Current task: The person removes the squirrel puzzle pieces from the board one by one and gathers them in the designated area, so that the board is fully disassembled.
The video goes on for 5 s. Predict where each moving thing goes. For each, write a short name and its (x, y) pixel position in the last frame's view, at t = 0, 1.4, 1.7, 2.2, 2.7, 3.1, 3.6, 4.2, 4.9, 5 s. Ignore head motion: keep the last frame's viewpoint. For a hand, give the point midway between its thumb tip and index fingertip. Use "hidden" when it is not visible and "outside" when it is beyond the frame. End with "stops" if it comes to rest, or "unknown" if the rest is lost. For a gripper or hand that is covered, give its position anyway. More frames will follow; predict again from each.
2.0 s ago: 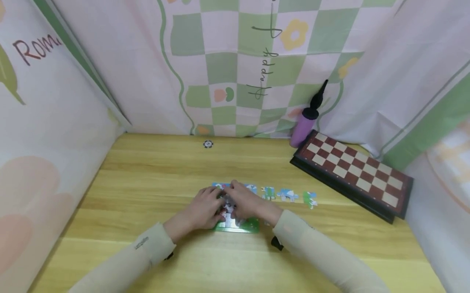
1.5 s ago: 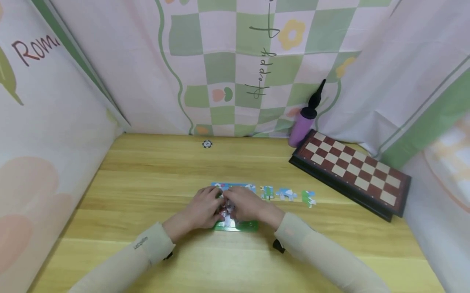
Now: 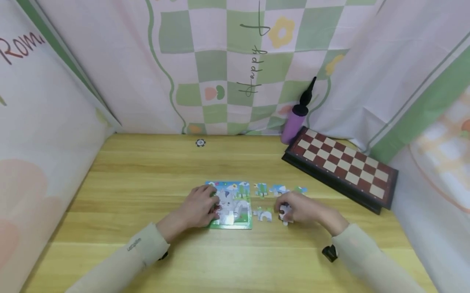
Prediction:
green and white side puzzle piece: hidden (212, 204) (212, 204) (212, 204) (209, 204) (209, 204) (208, 204) (209, 205) (227, 194) (236, 191)
left hand: (229, 211) (228, 210) (226, 205) (221, 201) stops
right hand: (288, 215) (270, 202) (244, 201) (220, 204) (218, 207) (218, 206) (218, 205) (219, 209) (235, 192) (244, 191)

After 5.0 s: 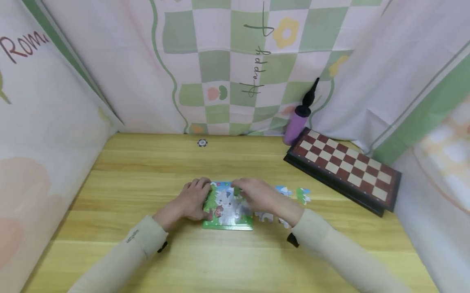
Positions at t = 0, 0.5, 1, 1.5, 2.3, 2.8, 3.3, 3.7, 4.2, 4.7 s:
green and white side puzzle piece: (238, 192) (287, 196) (303, 213) (304, 218) stops
gray and green corner puzzle piece: (242, 218) (242, 218) (242, 218) (242, 218) (242, 218) (242, 218) (241, 217) (241, 216) (248, 209) (264, 232)
left hand: (223, 202) (223, 201) (223, 202) (223, 201) (231, 213) (229, 217) stops
right hand: (246, 191) (294, 196) (309, 212) (311, 216) (298, 206) (249, 211) (246, 215) (246, 219) (255, 205) (271, 229)

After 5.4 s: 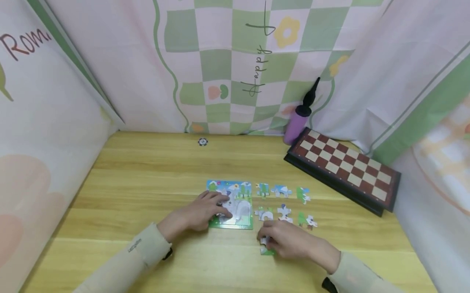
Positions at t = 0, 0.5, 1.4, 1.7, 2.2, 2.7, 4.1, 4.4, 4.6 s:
gray squirrel-body puzzle piece: (229, 220) (229, 220) (229, 220) (229, 220) (229, 220) (225, 217) (225, 215) (228, 213) (238, 209)
left hand: (228, 216) (228, 216) (228, 216) (228, 213) (227, 203) stops
right hand: (272, 243) (272, 243) (271, 241) (265, 229) (234, 212) (229, 215) (232, 216) (238, 217) (247, 212)

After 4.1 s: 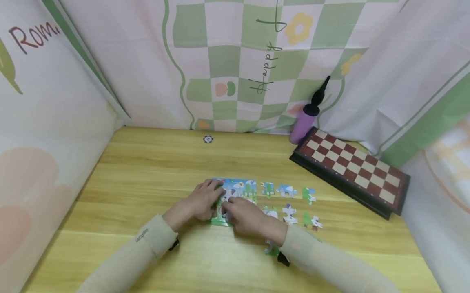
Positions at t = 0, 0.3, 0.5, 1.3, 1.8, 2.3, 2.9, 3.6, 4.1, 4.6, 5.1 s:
gray squirrel-body puzzle piece: (230, 214) (233, 212) (243, 208) (296, 238) (296, 245) stops
right hand: (236, 215) (243, 216) (252, 211) (307, 238) (305, 247) (302, 243) (298, 242) (263, 215) (226, 212) stops

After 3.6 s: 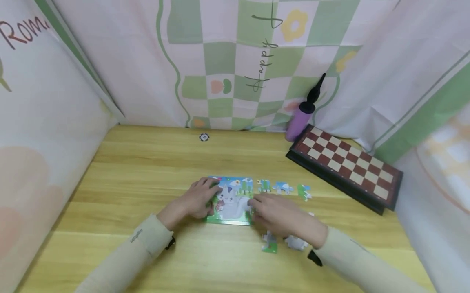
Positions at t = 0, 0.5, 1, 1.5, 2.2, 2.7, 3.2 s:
green grass corner puzzle piece: (216, 214) (216, 214) (214, 212) (213, 212) (217, 209) (278, 206) (327, 239)
right hand: (260, 213) (223, 210) (222, 211) (223, 212) (227, 210) (287, 203) (338, 235)

